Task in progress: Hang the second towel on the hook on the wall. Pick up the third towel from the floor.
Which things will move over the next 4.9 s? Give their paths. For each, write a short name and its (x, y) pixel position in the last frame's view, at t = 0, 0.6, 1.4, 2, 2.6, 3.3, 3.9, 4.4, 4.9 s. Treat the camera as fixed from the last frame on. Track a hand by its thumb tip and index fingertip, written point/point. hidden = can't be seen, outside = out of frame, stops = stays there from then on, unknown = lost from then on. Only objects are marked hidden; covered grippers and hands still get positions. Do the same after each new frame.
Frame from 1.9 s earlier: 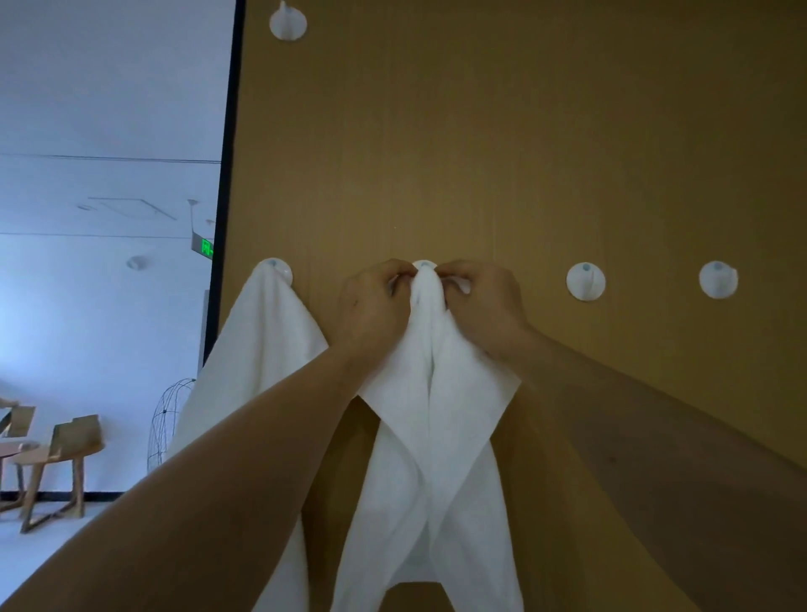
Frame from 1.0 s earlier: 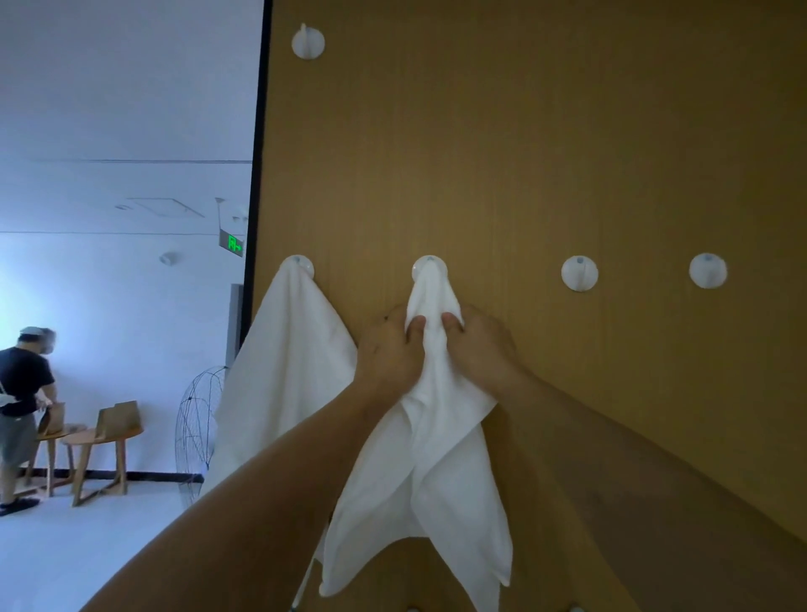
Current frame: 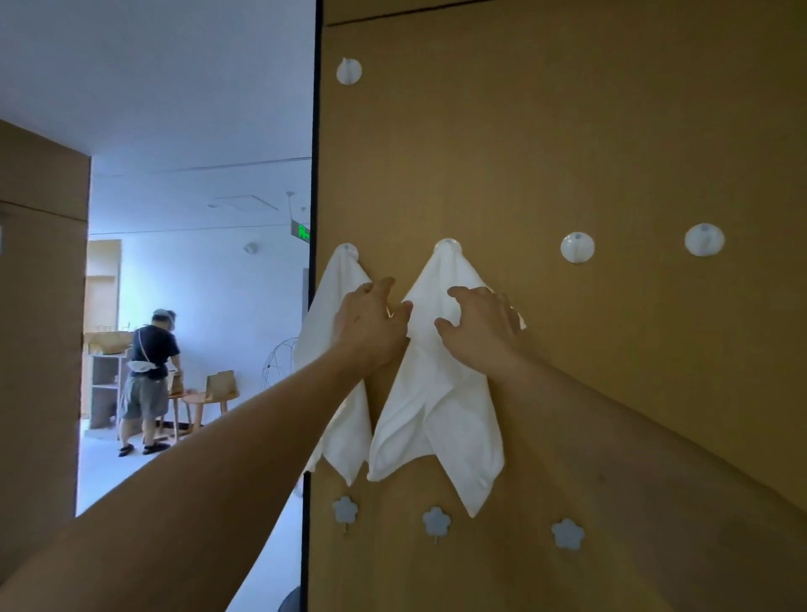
left hand: (410, 295)/(391, 274) (108, 377)/(104, 341) unknown
right hand: (439, 316)/(453, 295) (146, 390)/(182, 345) unknown

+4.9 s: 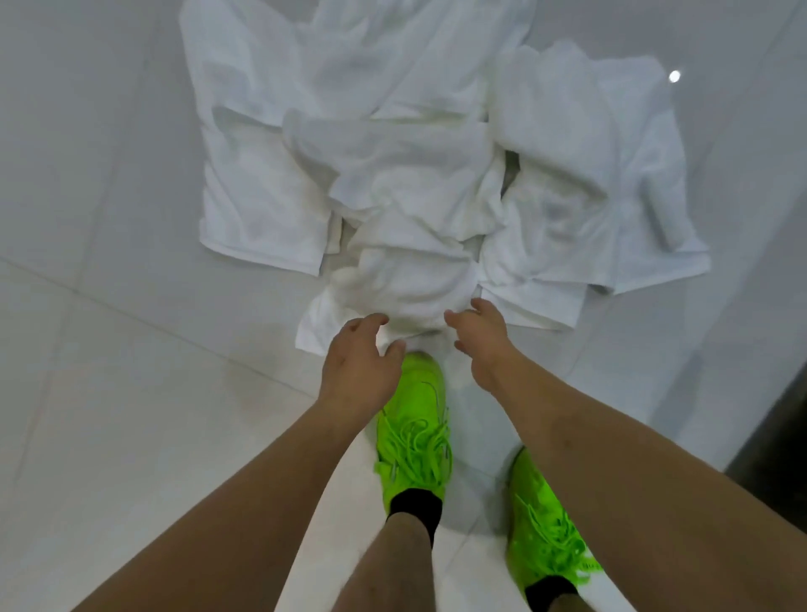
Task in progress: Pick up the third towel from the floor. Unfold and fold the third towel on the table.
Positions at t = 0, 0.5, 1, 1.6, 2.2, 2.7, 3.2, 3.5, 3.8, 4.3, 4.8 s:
left hand: (400, 336)/(386, 314) (400, 353)/(384, 327) unknown
right hand: (443, 314)/(468, 304) (434, 320)/(459, 327) unknown

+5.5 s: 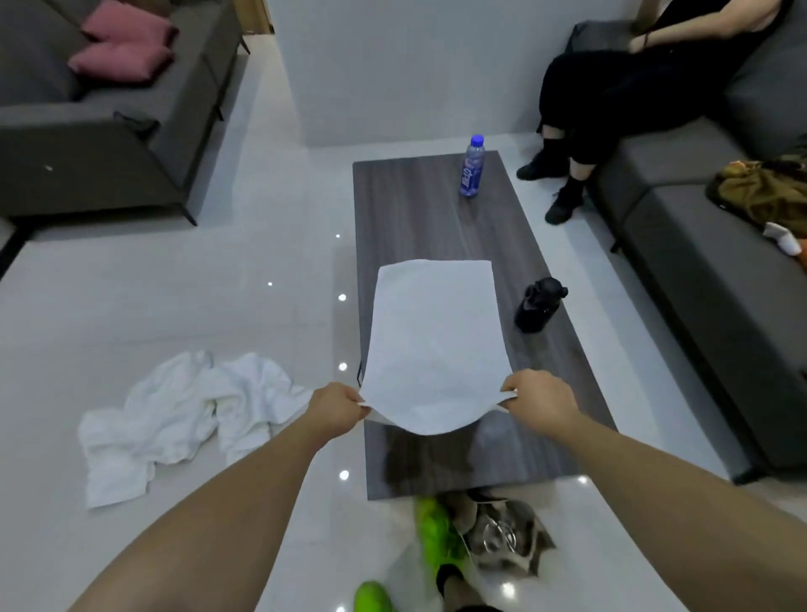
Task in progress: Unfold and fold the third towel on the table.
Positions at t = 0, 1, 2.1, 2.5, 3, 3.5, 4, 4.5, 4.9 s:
white towel: (435, 347) (440, 352) (437, 356) (436, 355) (434, 356) (433, 380) (434, 391) stops
left hand: (367, 405)/(364, 414) (370, 320)/(372, 328) (382, 347)/(370, 341) (379, 374)/(366, 377) (369, 406)/(367, 418) (367, 440)/(363, 445) (361, 457)/(349, 453) (401, 458)/(402, 453) (405, 473)/(404, 465)
right hand: (507, 399)/(505, 399) (520, 332)/(511, 330) (485, 341)/(495, 333) (482, 368)/(505, 370) (495, 397)/(494, 413) (498, 436)/(498, 441) (500, 454)/(511, 459) (449, 480)/(443, 461) (442, 471)/(437, 463)

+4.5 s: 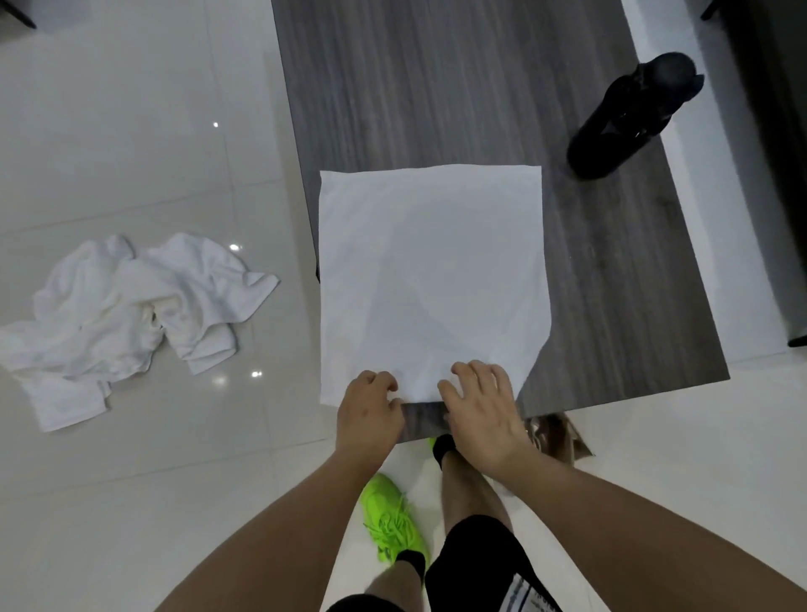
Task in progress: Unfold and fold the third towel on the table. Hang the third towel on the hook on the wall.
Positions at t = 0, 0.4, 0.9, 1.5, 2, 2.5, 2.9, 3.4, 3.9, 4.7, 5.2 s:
white towel: (432, 285) (436, 281) (436, 288) (393, 313) (249, 336) hidden hidden hidden hidden hidden hidden
left hand: (391, 397)/(393, 388) (399, 414)/(397, 402) (395, 414)/(395, 407) (334, 363)/(354, 315) unknown
right hand: (464, 421)/(455, 395) (454, 407)/(445, 396) (467, 419)/(448, 399) (398, 344)/(413, 340) unknown

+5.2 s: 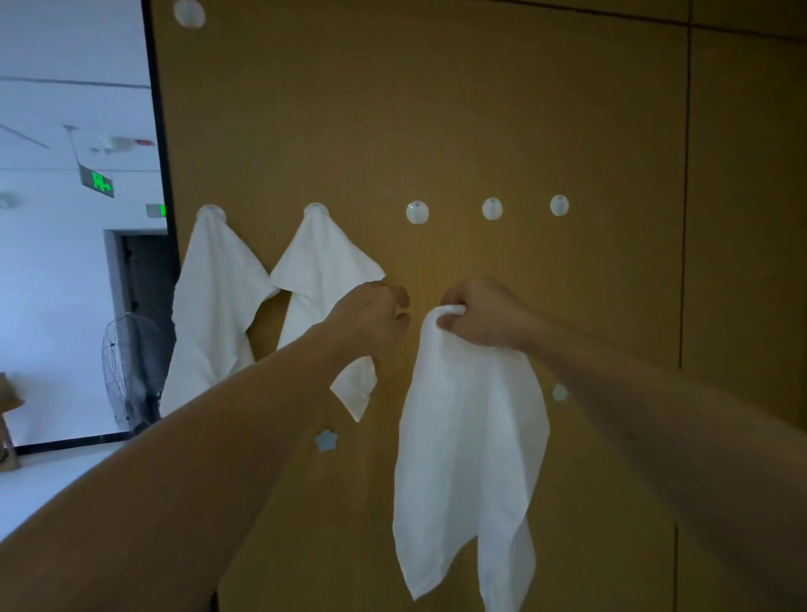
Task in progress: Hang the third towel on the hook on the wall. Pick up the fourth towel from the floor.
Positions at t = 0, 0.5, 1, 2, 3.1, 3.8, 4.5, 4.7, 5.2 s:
white towel: (470, 448) (465, 353) (443, 317) (434, 298) (431, 304) (448, 316) (448, 316) hidden hidden
left hand: (405, 311)/(405, 300) (435, 261)/(438, 262) (424, 224)/(422, 231) (408, 212)/(416, 210) (419, 226)/(412, 224) (380, 248)/(368, 237) outside unknown
right hand: (440, 316)/(441, 326) (443, 260)/(447, 268) (431, 232)/(436, 242) (426, 213)/(427, 217) (448, 235)/(447, 242) (406, 262)/(401, 249) outside unknown

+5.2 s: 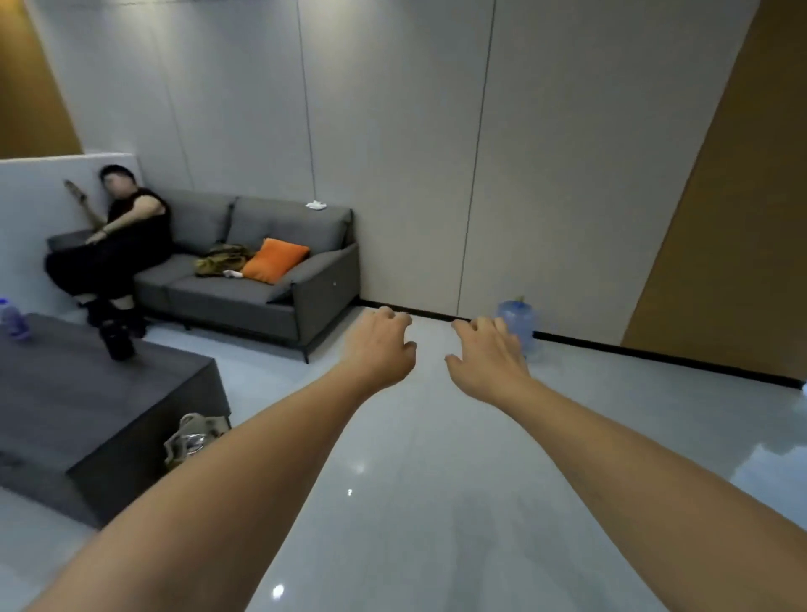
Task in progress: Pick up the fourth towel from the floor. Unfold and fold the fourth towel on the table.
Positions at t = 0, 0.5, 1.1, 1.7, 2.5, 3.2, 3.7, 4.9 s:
left hand: (412, 338)/(407, 315) (164, 383)/(150, 376) outside outside outside outside outside outside
right hand: (450, 350)/(457, 322) (216, 363)/(215, 348) outside outside outside outside outside outside

